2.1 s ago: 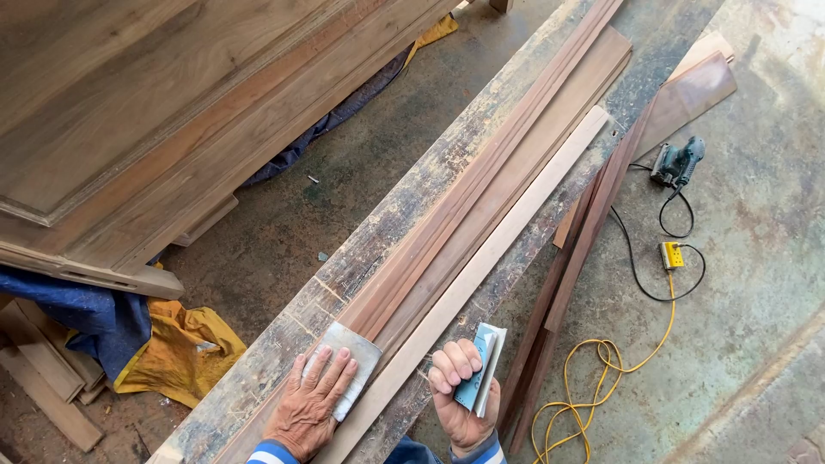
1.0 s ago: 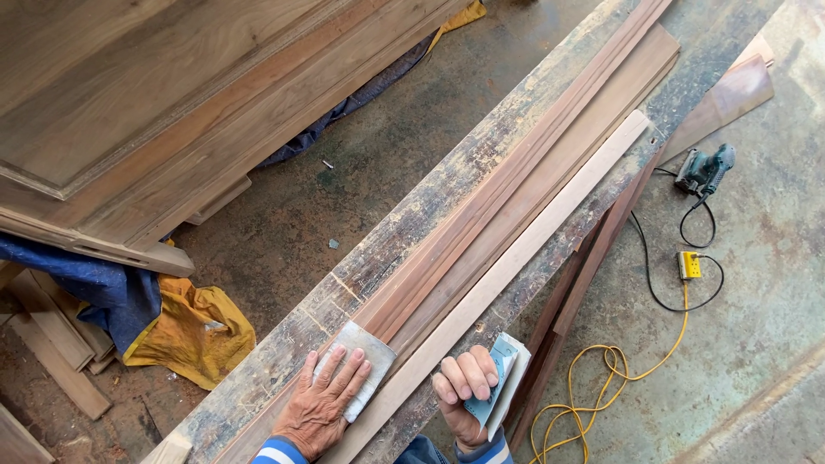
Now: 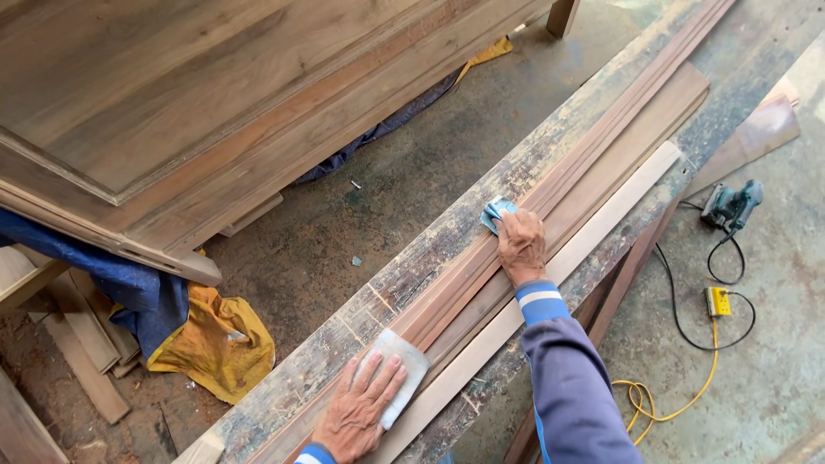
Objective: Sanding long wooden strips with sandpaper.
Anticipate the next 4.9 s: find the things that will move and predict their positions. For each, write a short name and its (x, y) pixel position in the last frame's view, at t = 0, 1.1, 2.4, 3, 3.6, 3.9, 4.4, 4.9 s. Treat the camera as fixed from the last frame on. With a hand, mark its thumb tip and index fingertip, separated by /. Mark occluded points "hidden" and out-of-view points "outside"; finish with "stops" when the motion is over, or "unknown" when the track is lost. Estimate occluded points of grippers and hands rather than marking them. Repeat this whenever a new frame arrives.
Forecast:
white-grey sandpaper sheet: (392, 372) (421, 326) (427, 341) (421, 344) (422, 343) (422, 343) (419, 347) (411, 353)
folded blue sandpaper: (499, 215) (560, 174) (465, 279) (518, 249) (544, 225) (502, 269) (495, 267) (494, 242)
long reddish grooved wooden strip: (592, 146) (617, 119) (612, 130) (608, 128) (611, 130) (613, 128) (615, 131) (610, 140)
left hand: (390, 420)/(405, 368) (402, 355)/(432, 320) (429, 378)/(430, 338) (407, 377)/(427, 341) (412, 377)/(428, 338) (408, 378)/(428, 339) (414, 378)/(423, 350) (411, 382)/(412, 360)
right hand: (497, 220)/(503, 221) (549, 185)/(552, 197) (470, 280)/(469, 278) (526, 259)/(520, 249) (549, 233)/(536, 232) (505, 273)/(499, 270) (491, 269)/(492, 276) (487, 247)/(493, 251)

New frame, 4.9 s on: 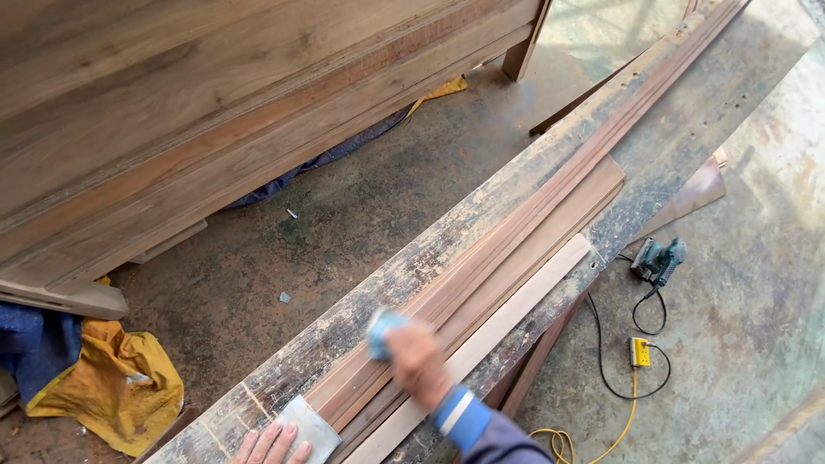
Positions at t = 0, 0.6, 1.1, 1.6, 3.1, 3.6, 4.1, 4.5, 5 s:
white-grey sandpaper sheet: (305, 432) (305, 437) (384, 370) (403, 350) (432, 307) (386, 370) (257, 444) outside outside
folded blue sandpaper: (385, 334) (376, 351) (506, 213) (501, 215) (493, 217) (497, 215) (495, 207) (315, 434) (355, 398)
long reddish grooved wooden strip: (531, 214) (528, 207) (528, 218) (523, 218) (498, 236) (508, 227) (491, 237) (393, 351) (378, 375)
left hand: outside/(306, 441) outside/(307, 442) (355, 403)/(390, 361) (397, 383)/(411, 341) (454, 333)/(450, 303) (410, 390)/(404, 354) (297, 441)/(260, 425) outside outside
right hand: (376, 340)/(384, 344) (379, 351)/(383, 357) (508, 221)/(511, 223) (503, 218)/(508, 220) (496, 221)/(502, 225) (499, 218)/(504, 219) (500, 213)/(507, 216) (344, 428)/(308, 436) (374, 392)/(352, 397)

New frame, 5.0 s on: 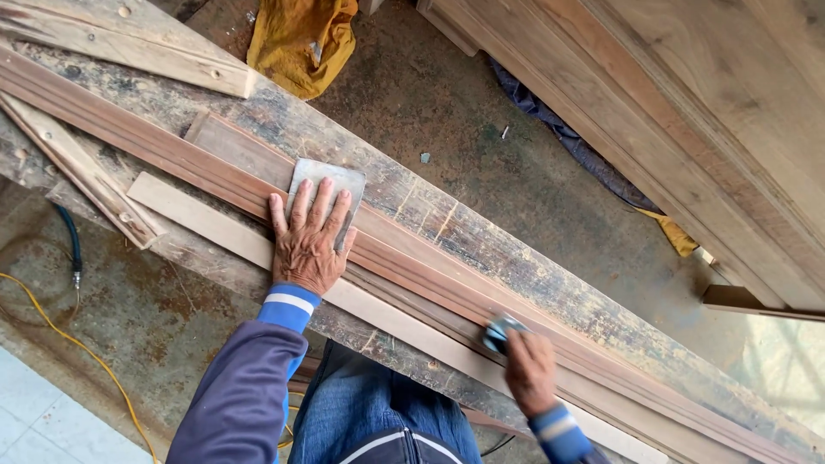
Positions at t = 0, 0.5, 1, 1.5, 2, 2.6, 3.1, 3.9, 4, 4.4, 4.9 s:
white-grey sandpaper sheet: (325, 196) (328, 199) (330, 195) (330, 198) (329, 200) (350, 197) (352, 196) (244, 128) (242, 126) (237, 124) (231, 123)
folded blue sandpaper: (503, 334) (598, 385) (534, 346) (449, 301) (459, 309) (537, 332) (539, 343) (355, 232) (330, 218) (341, 229) (417, 268)
long reddish grooved wooden strip: (599, 376) (631, 389) (650, 380) (654, 377) (651, 374) (660, 395) (641, 396) (609, 340) (597, 328) (584, 315) (611, 321)
left hand: (353, 231)/(347, 192) (354, 232)/(348, 195) (354, 228)/(351, 194) (352, 229)/(349, 196) (352, 229)/(349, 194) (371, 228)/(367, 193) (374, 229)/(373, 192) (242, 165)/(258, 128) (241, 164)/(256, 125) (236, 161)/(251, 123) (232, 163)/(248, 125)
right hand: (514, 349)/(510, 333) (600, 391)/(597, 380) (545, 366)/(541, 343) (461, 321)/(453, 300) (463, 323)/(460, 304) (539, 344)/(541, 330) (532, 349)/(530, 333) (363, 255)/(356, 230) (346, 245)/(337, 216) (353, 245)/(344, 222) (429, 275)/(419, 262)

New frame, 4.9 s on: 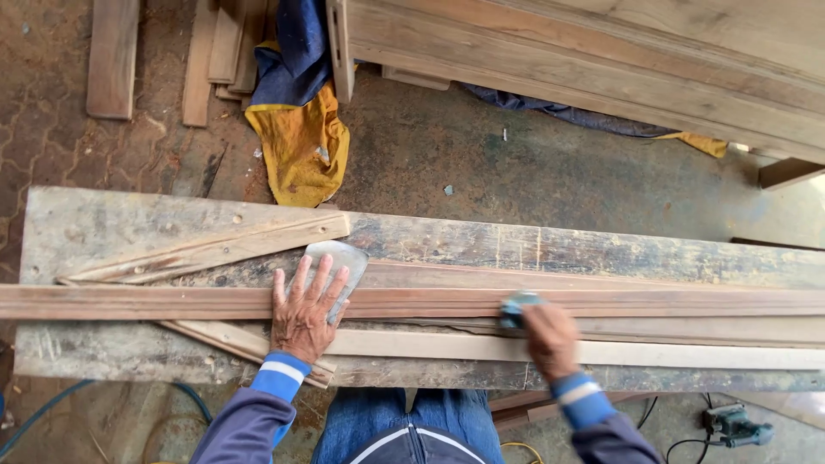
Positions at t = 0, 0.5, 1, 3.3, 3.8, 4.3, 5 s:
white-grey sandpaper sheet: (333, 273) (293, 280) (475, 283) hidden hidden (539, 286) (741, 335)
folded blue sandpaper: (520, 311) (620, 323) (663, 321) outside outside outside outside
long reddish grooved wooden strip: (722, 303) (777, 312) (782, 303) hidden outside outside outside
left hand: (345, 302)/(347, 270) (311, 268)/(316, 248) (474, 293)/(490, 289) unknown
right hand: (531, 312)/(519, 305) (600, 327)/(599, 316) (658, 333)/(664, 325) outside outside outside outside

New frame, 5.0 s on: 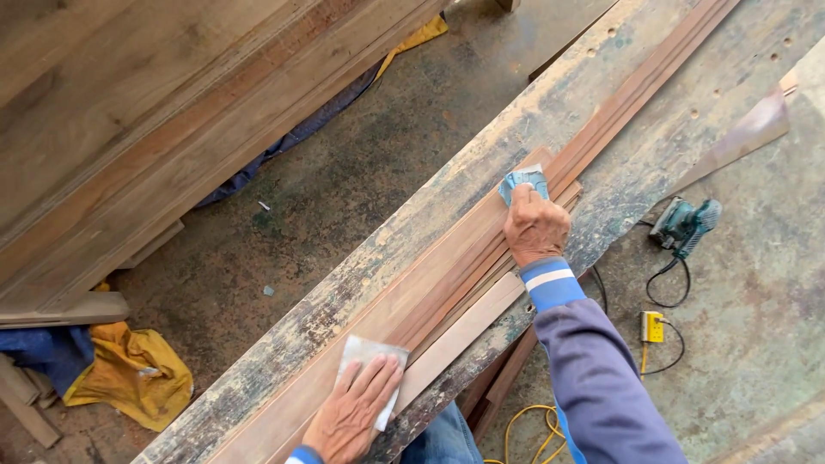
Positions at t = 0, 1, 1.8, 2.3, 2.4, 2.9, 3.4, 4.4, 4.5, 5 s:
white-grey sandpaper sheet: (370, 375) (420, 326) (313, 431) (398, 324) (373, 352) (353, 383) (315, 416) outside outside (284, 444)
folded blue sandpaper: (523, 186) (525, 184) (520, 184) (434, 254) (428, 257) (438, 256) (438, 254) (440, 253) (440, 255) (373, 334)
long reddish grooved wooden strip: (509, 232) (507, 238) (495, 235) (453, 263) (446, 267) (448, 283) (447, 284) (449, 285) (448, 283) (452, 270)
left hand: (395, 397)/(411, 357) (433, 366)/(443, 324) outside/(345, 424) (414, 373)/(423, 329) (380, 396)/(391, 353) (365, 431)/(375, 387) (333, 455)/(345, 412) outside outside outside/(309, 444)
right hand: (520, 193)/(524, 198) (523, 194)/(524, 199) (517, 190)/(519, 199) (438, 258)/(447, 267) (427, 264)/(436, 274) (433, 262)/(443, 274) (432, 261)/(443, 272) (435, 259)/(445, 269) (437, 260)/(446, 271) (379, 339)/(381, 341)

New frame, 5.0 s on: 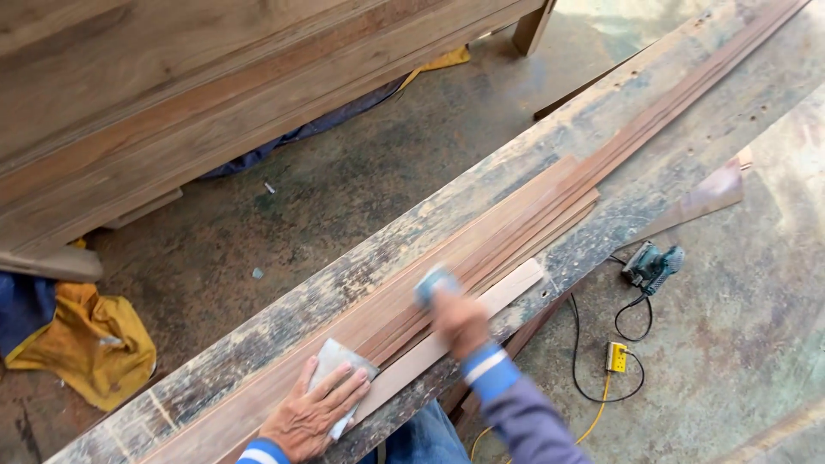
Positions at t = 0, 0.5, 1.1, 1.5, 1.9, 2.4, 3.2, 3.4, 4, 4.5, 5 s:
folded blue sandpaper: (436, 287) (446, 268) (508, 243) (510, 243) (442, 282) (507, 261) (458, 286) (527, 229) (532, 214) (528, 209) (534, 216)
right hand: (441, 293)/(443, 295) (445, 269)/(450, 275) (492, 254)/(498, 260) (502, 249)/(510, 248) (440, 287)/(444, 283) (503, 266)/(503, 270) (483, 266)/(481, 264) (529, 229)/(525, 229) (534, 216)/(530, 215) (536, 208)/(530, 212) (530, 223)/(530, 228)

